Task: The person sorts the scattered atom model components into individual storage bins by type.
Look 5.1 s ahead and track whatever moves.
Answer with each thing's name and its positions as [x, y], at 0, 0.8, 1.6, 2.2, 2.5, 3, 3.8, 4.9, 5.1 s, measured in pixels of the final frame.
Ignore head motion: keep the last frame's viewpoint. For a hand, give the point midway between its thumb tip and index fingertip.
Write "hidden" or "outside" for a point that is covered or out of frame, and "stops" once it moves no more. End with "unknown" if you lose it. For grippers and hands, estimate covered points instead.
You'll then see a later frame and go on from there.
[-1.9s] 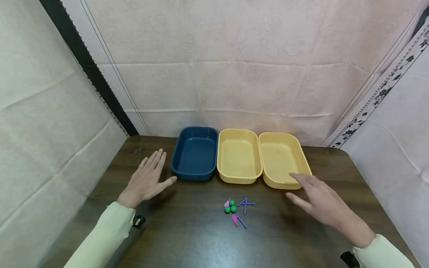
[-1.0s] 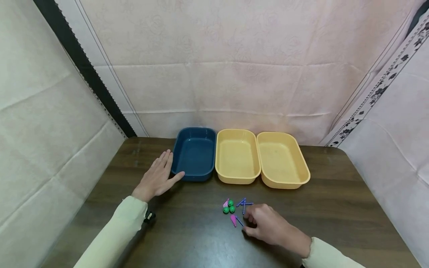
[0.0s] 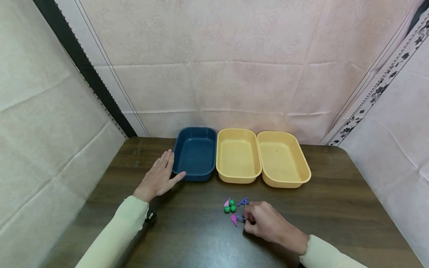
blue bond stick: [240, 217] [238, 197] [219, 162] [203, 158] [202, 166] [202, 166] hidden hidden hidden
right hand: [248, 223] [244, 200] [222, 165] [206, 161] [204, 158] [227, 172] [253, 204] stops

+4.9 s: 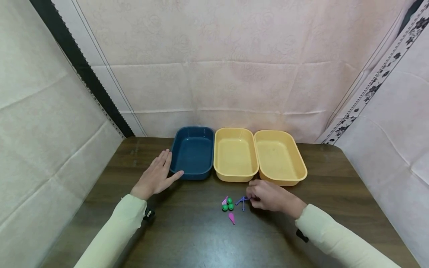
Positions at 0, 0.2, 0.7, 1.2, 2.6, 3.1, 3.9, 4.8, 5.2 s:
blue bond stick: [245, 199] [245, 198] [245, 195] [244, 195] [238, 183] [228, 170] [205, 159] [200, 170] hidden
right hand: [250, 201] [250, 199] [250, 195] [246, 193] [241, 182] [230, 171] [202, 159] [228, 175] [242, 194]

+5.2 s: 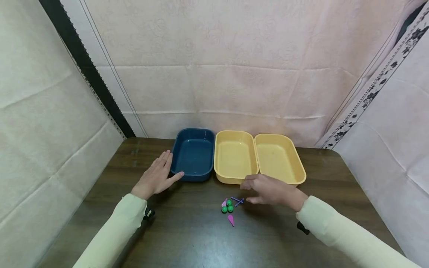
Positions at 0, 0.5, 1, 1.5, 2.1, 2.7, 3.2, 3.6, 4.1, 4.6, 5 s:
blue bond stick: [239, 203] [239, 203] [239, 205] [240, 200] [239, 194] [237, 178] [220, 164] [207, 159] [193, 171] stops
right hand: [243, 195] [241, 203] [243, 204] [244, 200] [242, 193] [237, 180] [223, 165] [210, 161] [204, 155] [225, 173] [238, 197]

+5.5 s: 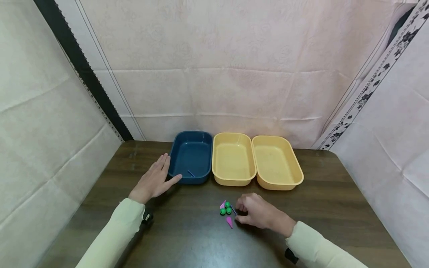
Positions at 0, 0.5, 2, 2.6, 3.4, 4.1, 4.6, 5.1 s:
blue bond stick: [234, 211] [234, 207] [232, 180] [209, 169] [196, 174] stops
right hand: [236, 214] [236, 211] [236, 184] [212, 173] [207, 171] [227, 206] [227, 218] [232, 214]

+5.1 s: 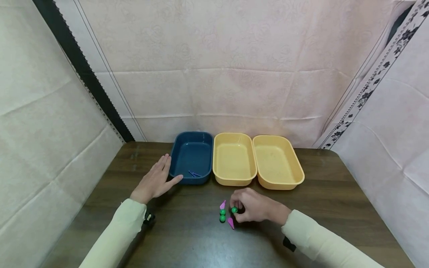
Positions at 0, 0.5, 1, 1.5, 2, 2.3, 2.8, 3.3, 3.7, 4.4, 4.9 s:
green atom ball: [234, 210] [243, 196] [247, 178] [245, 164] [239, 164] [235, 170] stops
right hand: [233, 213] [241, 200] [246, 181] [245, 167] [240, 166] [239, 160] [241, 162] [237, 183] [230, 207] [222, 214] [221, 214]

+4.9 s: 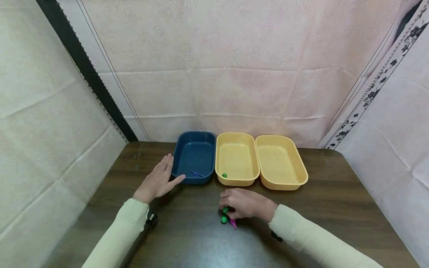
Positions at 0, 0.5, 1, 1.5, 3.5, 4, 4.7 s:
green atom ball: [225, 210] [229, 200] [236, 187] [242, 171] hidden hidden hidden
green atom ball: [224, 220] [224, 220] [224, 220] [224, 220] [224, 220] [225, 217] [226, 211]
right hand: [223, 214] [227, 204] [233, 191] [242, 175] [224, 206] [223, 219] [226, 216]

